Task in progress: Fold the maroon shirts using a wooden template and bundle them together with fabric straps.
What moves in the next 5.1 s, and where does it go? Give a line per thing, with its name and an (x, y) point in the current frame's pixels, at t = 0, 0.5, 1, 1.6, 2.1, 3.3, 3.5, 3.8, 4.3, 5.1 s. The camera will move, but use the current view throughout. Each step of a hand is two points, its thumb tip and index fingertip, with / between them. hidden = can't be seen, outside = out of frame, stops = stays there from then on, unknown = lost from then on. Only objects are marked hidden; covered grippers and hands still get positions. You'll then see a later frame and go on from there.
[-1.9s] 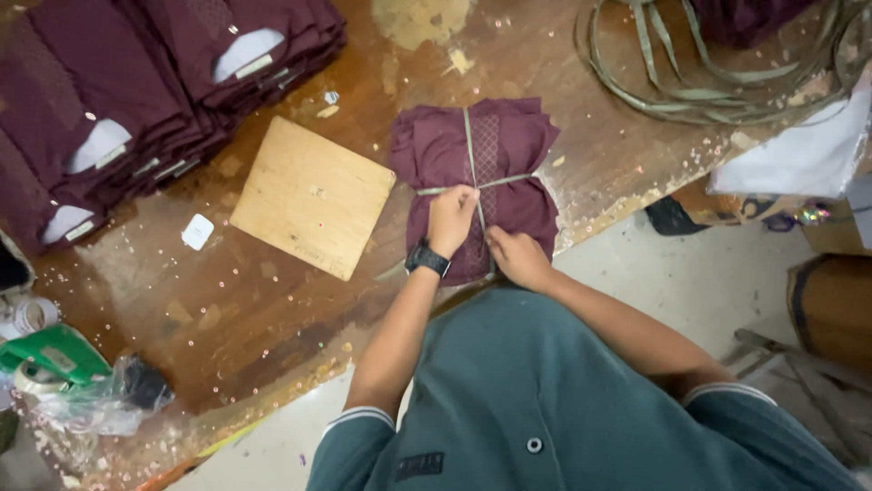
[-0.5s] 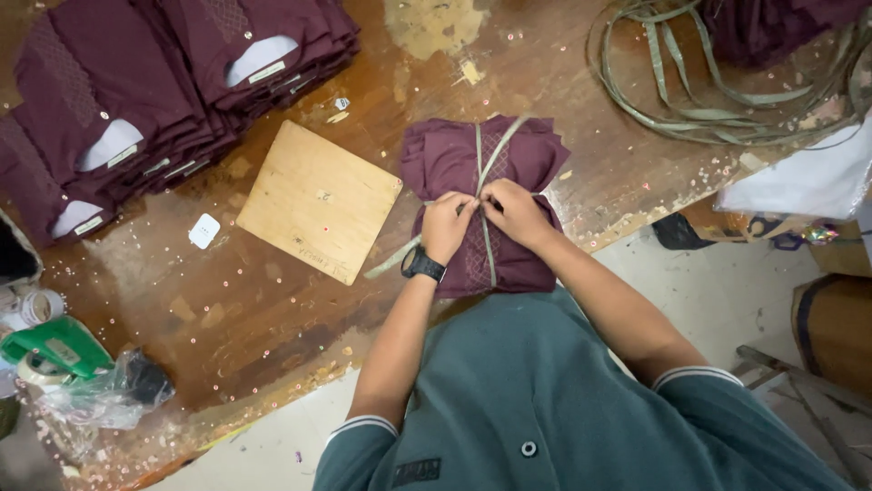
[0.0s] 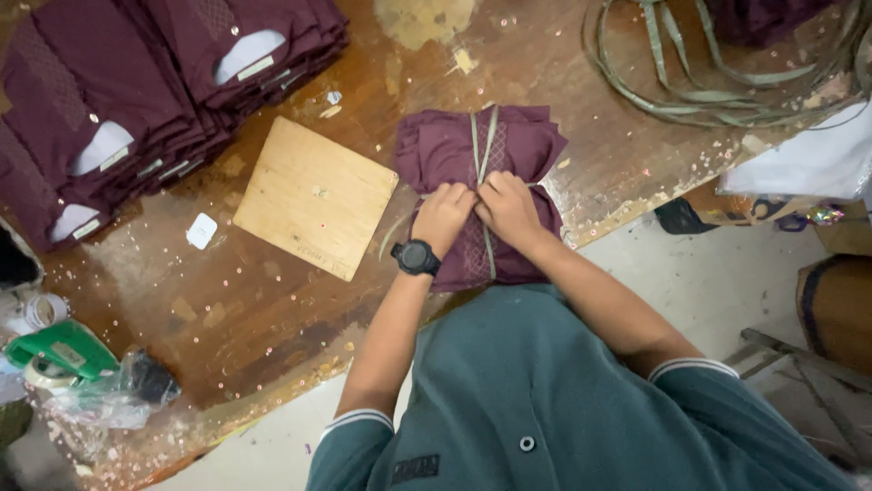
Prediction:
left hand: (472, 202)/(469, 203) (477, 194)/(477, 197) (478, 197)/(477, 199) (463, 194)/(460, 196) (455, 203)/(448, 207) (485, 191)/(487, 188) (485, 197)/(490, 194) (485, 198)/(492, 192) (478, 189)/(480, 183) (473, 183)/(475, 179)
right hand: (478, 198)/(481, 194) (482, 194)/(481, 192) (486, 197)/(487, 197) (510, 203)/(515, 203) (507, 207)/(510, 207) (495, 201)/(491, 196) (494, 196)/(491, 190) (493, 189)/(491, 183) (494, 189)/(492, 183) (509, 182)/(507, 176)

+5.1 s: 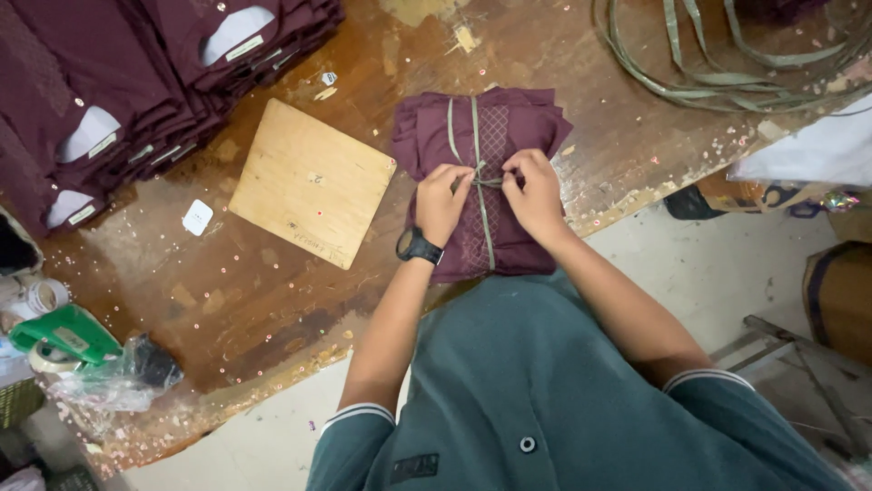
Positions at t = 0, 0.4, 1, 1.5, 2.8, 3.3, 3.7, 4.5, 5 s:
left hand: (469, 176)/(472, 172) (467, 178)/(470, 173) (472, 188)/(476, 184) (478, 183)/(482, 181) (479, 180)/(474, 180) (473, 176)/(472, 181) (473, 180)/(476, 178) (467, 185)/(473, 180) (470, 190)/(474, 189)
right hand: (507, 176)/(505, 169) (488, 194)/(493, 188) (480, 209)/(486, 204) (493, 189)/(498, 189) (488, 181)/(481, 173) (489, 182)/(480, 176) (476, 187)/(477, 167) (484, 180)/(481, 166) (480, 180)/(474, 174)

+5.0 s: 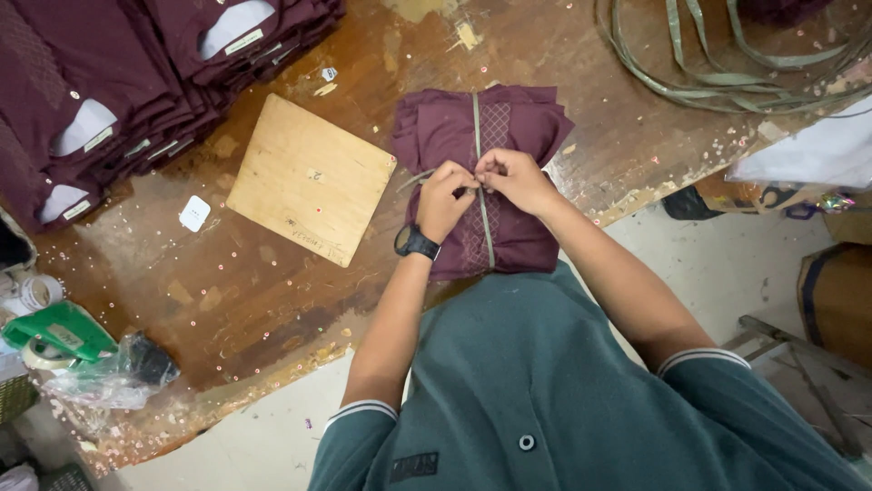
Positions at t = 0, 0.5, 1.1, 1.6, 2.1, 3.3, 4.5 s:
left hand: (473, 187)/(477, 186) (475, 190)/(477, 187) (463, 194)/(459, 193) (468, 194)/(465, 196) (463, 193)/(453, 201) (468, 207)/(466, 196) (446, 201)/(448, 178)
right hand: (483, 177)/(477, 171) (488, 168)/(483, 163) (493, 170)/(495, 160) (477, 166)/(483, 159) (495, 155)/(495, 157) (473, 169)/(470, 160) (463, 181)/(468, 177)

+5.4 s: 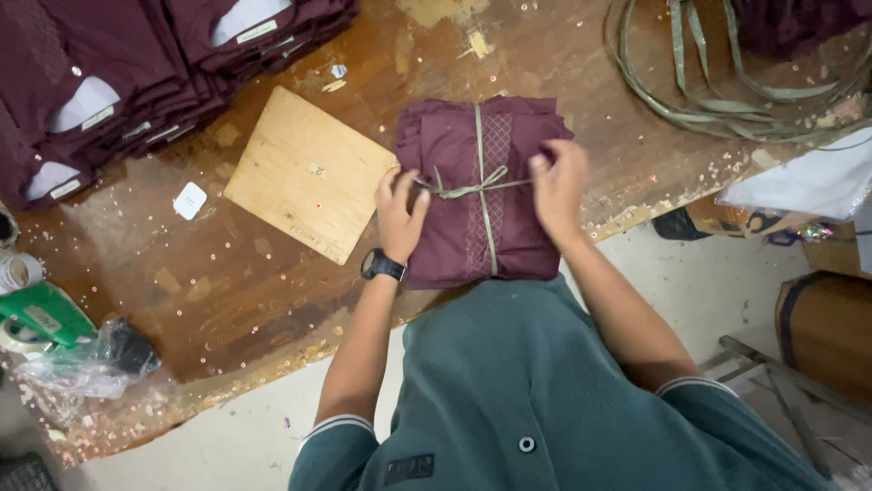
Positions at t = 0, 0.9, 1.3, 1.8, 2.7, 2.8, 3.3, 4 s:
bundle of folded maroon shirts: (482, 191) (458, 158) (452, 160) (458, 157) (452, 159) (449, 160) (447, 161) (561, 151)
olive green fabric strap: (481, 187) (458, 165) (454, 165) (458, 162) (455, 162) (452, 163) (449, 165) (565, 150)
left hand: (426, 190)/(417, 174) (399, 184)/(426, 172) (440, 159)/(440, 132) (426, 120)/(409, 93) (411, 172)/(394, 160) (410, 169)/(395, 159) (416, 175)/(385, 166) (510, 152)/(486, 177)
right hand: (533, 158)/(543, 145) (545, 159)/(531, 152) (478, 175)/(480, 144) (474, 149)/(507, 110) (509, 164)/(521, 138) (509, 168)/(521, 144) (501, 180)/(519, 164) (604, 136)/(600, 146)

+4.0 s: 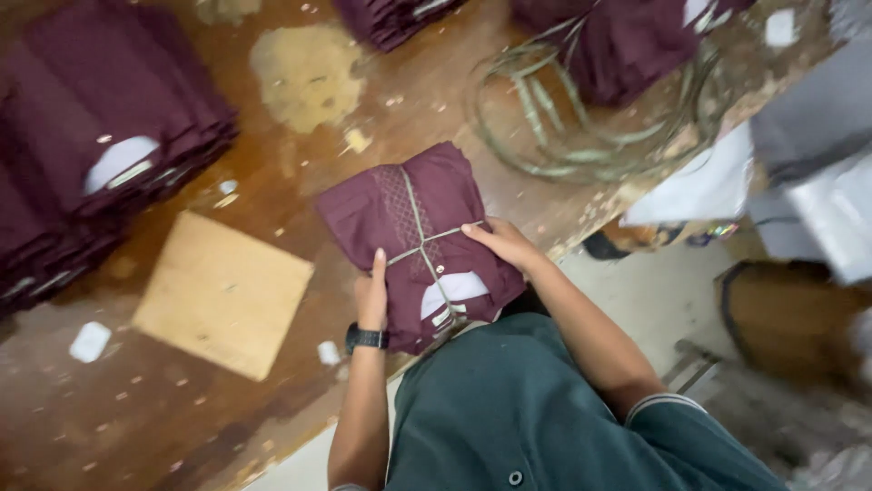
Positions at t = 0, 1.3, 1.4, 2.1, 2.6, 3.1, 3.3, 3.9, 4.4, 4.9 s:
bundle of folded maroon shirts: (421, 243) outside outside (628, 21) hidden hidden hidden hidden hidden hidden
olive green fabric strap: (422, 243) outside outside outside hidden hidden hidden hidden hidden hidden
stack of folded maroon shirts: (20, 218) (20, 218) (20, 218) (20, 218) (20, 218) (20, 218) (20, 218) (20, 218) outside outside
left hand: (384, 246)/(378, 267) outside outside (455, 281)/(437, 272) (377, 473)/(357, 466) (254, 462)/(234, 452) (201, 424)/(176, 414) (44, 375)/(29, 370) outside (13, 291)/(11, 281)
right hand: (456, 223)/(467, 224) outside outside (522, 176)/(512, 165) (367, 441)/(341, 425) (221, 463)/(195, 445) (203, 411)/(185, 382) (203, 307)/(211, 282) (116, 195)/(137, 189) (117, 219)/(133, 211)

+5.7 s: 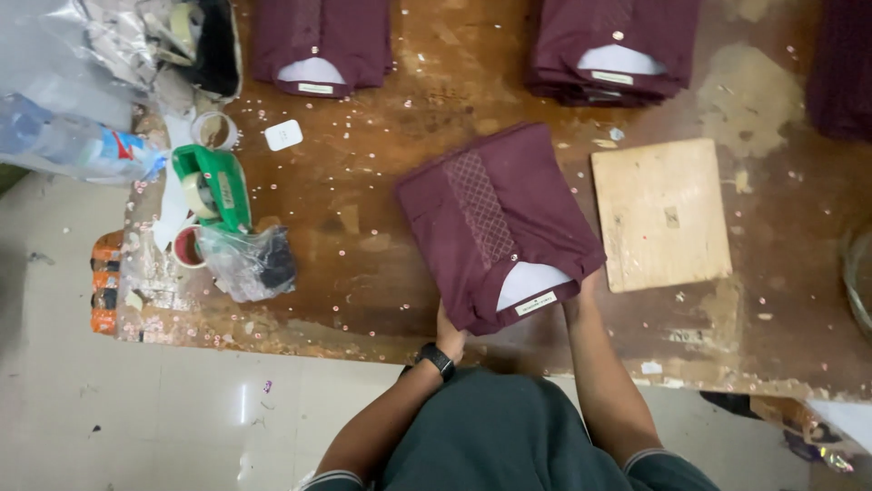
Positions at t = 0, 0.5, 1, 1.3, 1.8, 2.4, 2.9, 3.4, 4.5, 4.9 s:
stack of folded maroon shirts: (497, 225) (500, 232) (498, 232) (498, 206) (461, 194) (469, 188) stops
left hand: (466, 299)/(456, 285) (393, 234)/(385, 233) (441, 137)/(430, 140) (428, 149)/(431, 153) (451, 270)/(436, 256) (396, 269)/(382, 248) (427, 284)/(439, 246) (414, 281)/(434, 246) (417, 280)/(441, 247) (420, 261)/(443, 245)
right hand: (553, 254)/(561, 235) (593, 305)/(577, 289) (529, 279)/(518, 270) (537, 219)/(527, 218) (490, 77)/(481, 86) (529, 188)/(530, 169) (460, 279)/(454, 248) (454, 292)/(442, 254) (447, 282)/(429, 267) (454, 277)/(434, 263)

